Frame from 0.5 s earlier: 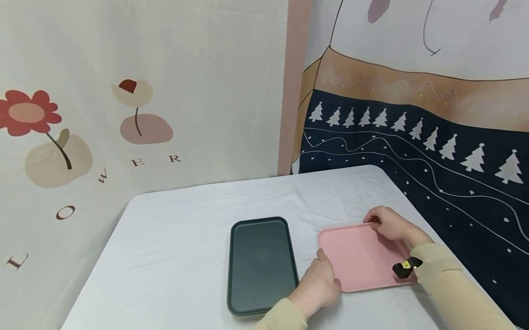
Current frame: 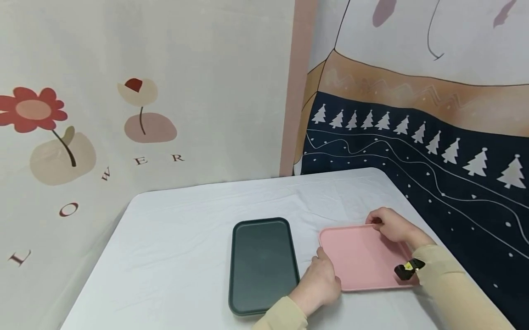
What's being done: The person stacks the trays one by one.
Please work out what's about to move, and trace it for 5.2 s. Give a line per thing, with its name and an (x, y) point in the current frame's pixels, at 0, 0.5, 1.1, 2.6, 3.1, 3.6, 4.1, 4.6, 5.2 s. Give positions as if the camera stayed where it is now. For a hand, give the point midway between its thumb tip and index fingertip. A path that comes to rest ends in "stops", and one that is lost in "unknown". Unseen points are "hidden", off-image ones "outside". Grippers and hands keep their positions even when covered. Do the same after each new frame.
pink rectangular tray: (368, 258) (364, 249) (354, 240) (307, 236) (296, 233) (286, 229) (277, 231) (270, 236) (264, 243)
left hand: (322, 264) (317, 252) (300, 237) (252, 213) (241, 212) (240, 221) (233, 221) (226, 219) (224, 223)
right hand: (365, 228) (364, 221) (358, 216) (328, 224) (319, 224) (312, 222) (304, 227) (297, 237) (289, 251)

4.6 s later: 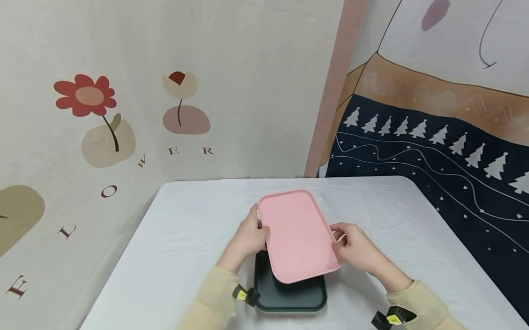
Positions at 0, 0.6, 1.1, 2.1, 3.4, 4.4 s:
pink rectangular tray: (298, 235) (292, 242) (289, 247) (289, 255) (289, 261) (289, 261)
left hand: (255, 214) (252, 218) (252, 222) (251, 231) (252, 237) (252, 237)
right hand: (324, 239) (316, 252) (315, 262) (316, 271) stops

